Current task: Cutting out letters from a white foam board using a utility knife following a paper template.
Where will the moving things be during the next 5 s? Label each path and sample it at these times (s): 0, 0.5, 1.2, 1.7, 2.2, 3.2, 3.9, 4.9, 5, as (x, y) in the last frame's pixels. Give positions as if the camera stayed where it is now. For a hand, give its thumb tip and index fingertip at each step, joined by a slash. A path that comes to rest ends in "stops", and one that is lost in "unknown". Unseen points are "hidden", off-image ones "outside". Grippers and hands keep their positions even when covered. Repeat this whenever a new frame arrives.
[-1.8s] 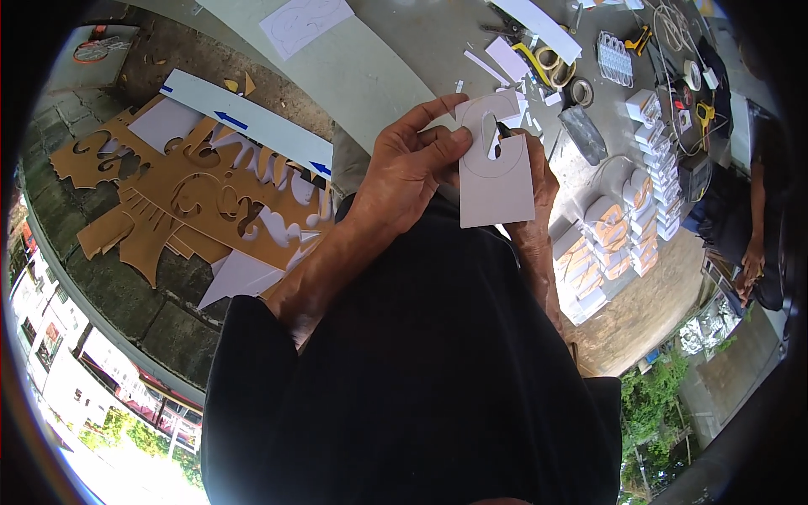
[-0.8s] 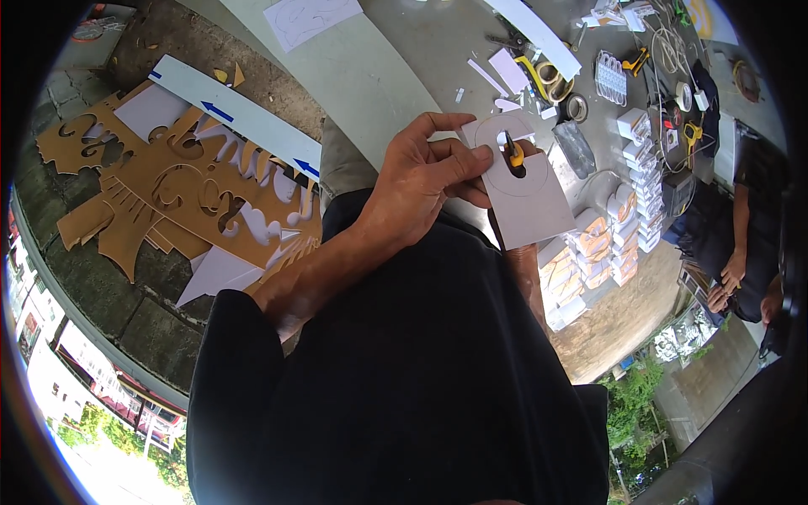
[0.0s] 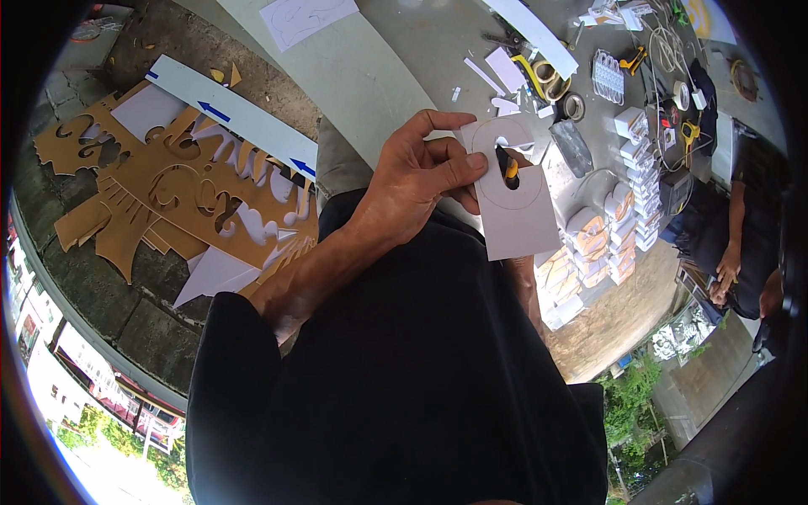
white foam board piece with letter C: (515, 192) (521, 191) (514, 192) (511, 198) (502, 205) (482, 190) (415, 139) (400, 135) (397, 134)
yellow and black utility knife: (511, 170) (515, 166) (511, 164) (512, 168) (511, 171) (533, 177) (484, 147) stops
left hand: (478, 159)/(476, 127) (483, 156)/(480, 127) (480, 156)/(474, 126) (480, 160)/(479, 125) (474, 162)/(481, 126) (469, 158)/(468, 115) (400, 119)/(391, 87) (387, 108)/(385, 80) (385, 106)/(386, 81)
right hand: (479, 170)/(488, 154) (466, 170)/(495, 150) (481, 163)/(486, 149) (481, 166)/(491, 150) (483, 172)/(495, 159) (530, 163)/(520, 159) (475, 128)/(474, 129) (470, 134)/(470, 135) (471, 134)/(471, 135)

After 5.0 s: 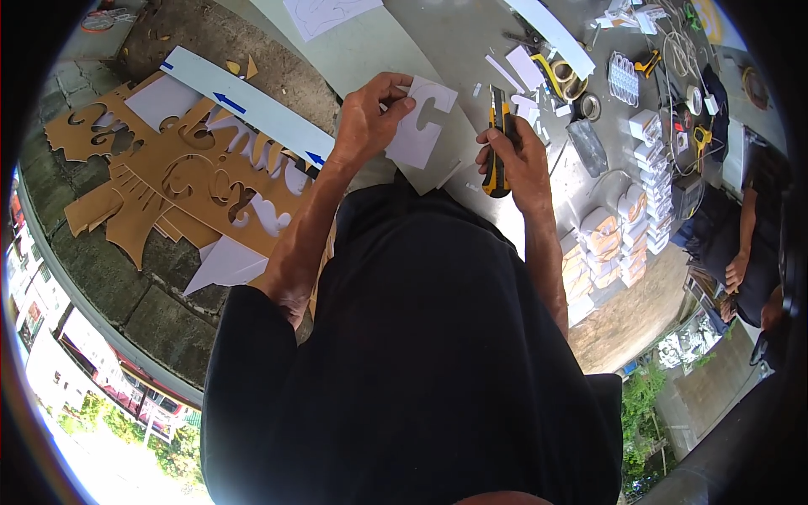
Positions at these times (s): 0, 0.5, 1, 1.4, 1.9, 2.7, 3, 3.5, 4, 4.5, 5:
white foam board piece with letter C: (418, 128) (404, 95) stops
yellow and black utility knife: (499, 145) (494, 153) (473, 115) (468, 109) (467, 109) (461, 104) (459, 103) (457, 107) (456, 109) stops
left hand: (407, 99)/(408, 75) (411, 84)/(425, 75) (417, 117)/(416, 77) (418, 115)/(419, 77) stops
right hand: (491, 129)/(490, 130) (488, 134)/(484, 135) (464, 120)/(477, 119) (463, 117)/(474, 112) (463, 118)/(474, 112) (462, 120)/(474, 119) (464, 125)/(472, 120) (459, 125)/(470, 124) (459, 131)/(468, 126) (453, 130)/(465, 128) (449, 130)/(464, 133)

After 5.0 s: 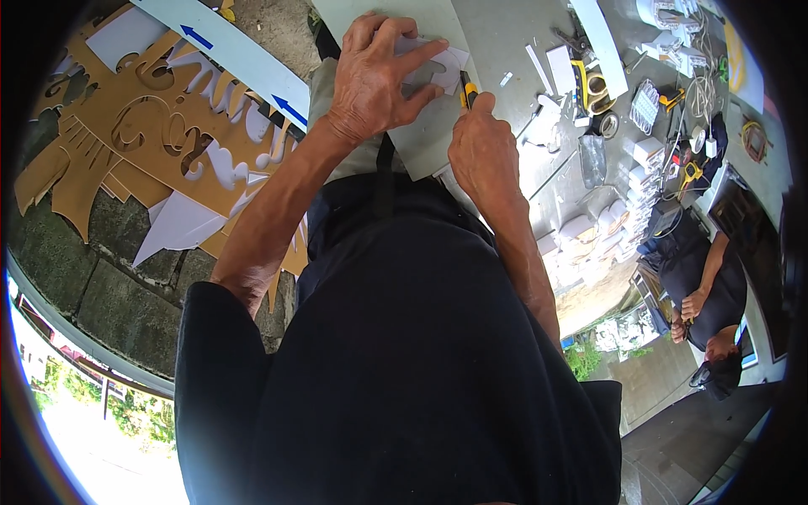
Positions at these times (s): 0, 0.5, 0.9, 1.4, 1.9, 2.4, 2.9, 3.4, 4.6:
white foam board piece with letter C: (423, 63) (424, 77) (424, 80) (424, 79) (423, 79) (427, 95) (426, 94) (426, 93) (445, 103)
yellow and black utility knife: (471, 96) (481, 85) (474, 94) (474, 97) (472, 100) (484, 90) (478, 96) (476, 99) (488, 84)
left hand: (433, 87)/(447, 48) (424, 84)/(440, 56) (419, 78)/(441, 58) (419, 81)/(440, 59) (422, 78)/(442, 60) (432, 85)/(452, 62) unknown
right hand: (461, 113)/(475, 119) (487, 102)/(498, 100) (473, 118)/(486, 117) (471, 115)/(485, 118) (466, 118)/(481, 122) (487, 107)/(502, 108) (479, 115)/(491, 120) (475, 120)/(488, 124) (491, 103)/(504, 105)

